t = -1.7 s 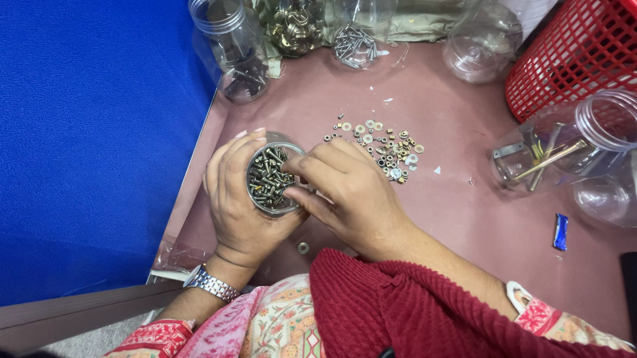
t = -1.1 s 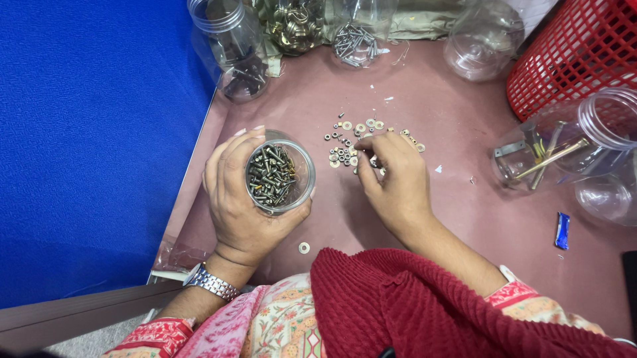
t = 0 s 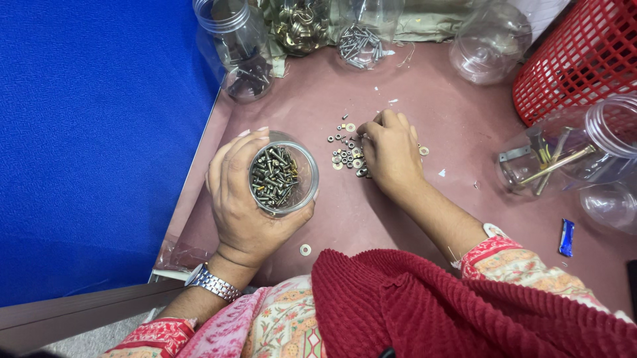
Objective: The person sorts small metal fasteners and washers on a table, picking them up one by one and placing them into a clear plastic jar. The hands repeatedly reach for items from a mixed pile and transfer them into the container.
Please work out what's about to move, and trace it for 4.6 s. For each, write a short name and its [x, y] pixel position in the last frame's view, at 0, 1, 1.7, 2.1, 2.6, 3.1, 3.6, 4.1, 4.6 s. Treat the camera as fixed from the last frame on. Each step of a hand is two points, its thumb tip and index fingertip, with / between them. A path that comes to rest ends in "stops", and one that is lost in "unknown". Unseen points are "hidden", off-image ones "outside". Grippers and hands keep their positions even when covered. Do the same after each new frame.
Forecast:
right hand: [365, 140]/[359, 135] [356, 141]/[351, 122] [293, 193]/[296, 173] [301, 181]/[301, 170] [363, 163]/[359, 150] [363, 133]/[358, 124] [350, 119]/[348, 116] [352, 121]/[352, 118] [345, 134]/[346, 122]

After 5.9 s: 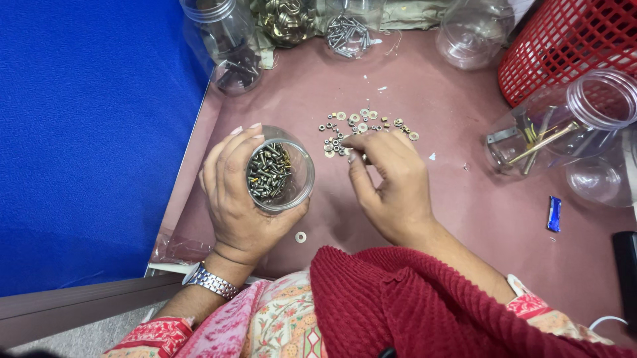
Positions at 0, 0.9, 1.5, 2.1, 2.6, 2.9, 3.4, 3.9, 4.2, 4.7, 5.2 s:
clear plastic jar of dark screws: [278, 170] [280, 170] [278, 173] [276, 174] [274, 176] [269, 176] [265, 177] [267, 178] [269, 177] [270, 175] [273, 173]
left hand: [302, 191]/[258, 138] [305, 189]/[268, 141] [302, 191]/[261, 143] [299, 193]/[257, 143] [300, 197]/[259, 147] [294, 197]/[249, 146] [295, 197]/[242, 144] [296, 195]/[244, 144] [296, 196]/[246, 145] [300, 188]/[247, 139] [300, 194]/[249, 138]
right hand: [355, 159]/[347, 144] [378, 165]/[358, 140] [366, 162]/[351, 141] [364, 160]/[342, 136] [357, 143]/[336, 133] [341, 138]/[338, 132] [337, 137]/[337, 129] [337, 135]/[338, 129] [341, 110]/[347, 105] [274, 161]/[285, 146] [296, 133]/[298, 125]

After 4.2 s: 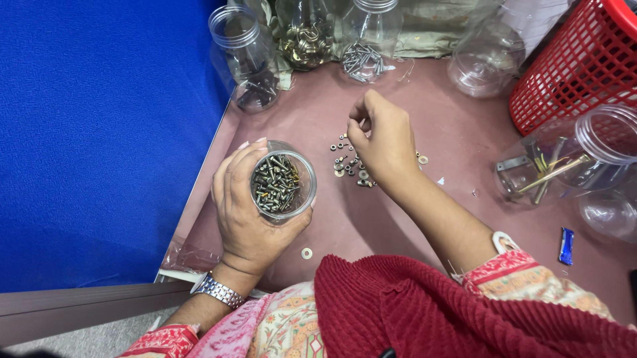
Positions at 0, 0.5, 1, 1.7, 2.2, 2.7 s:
right hand: [353, 122]/[359, 117] [286, 165]/[298, 152] [308, 141]/[311, 133] [361, 164]/[346, 139] [361, 162]/[346, 142] [350, 146]/[348, 143]

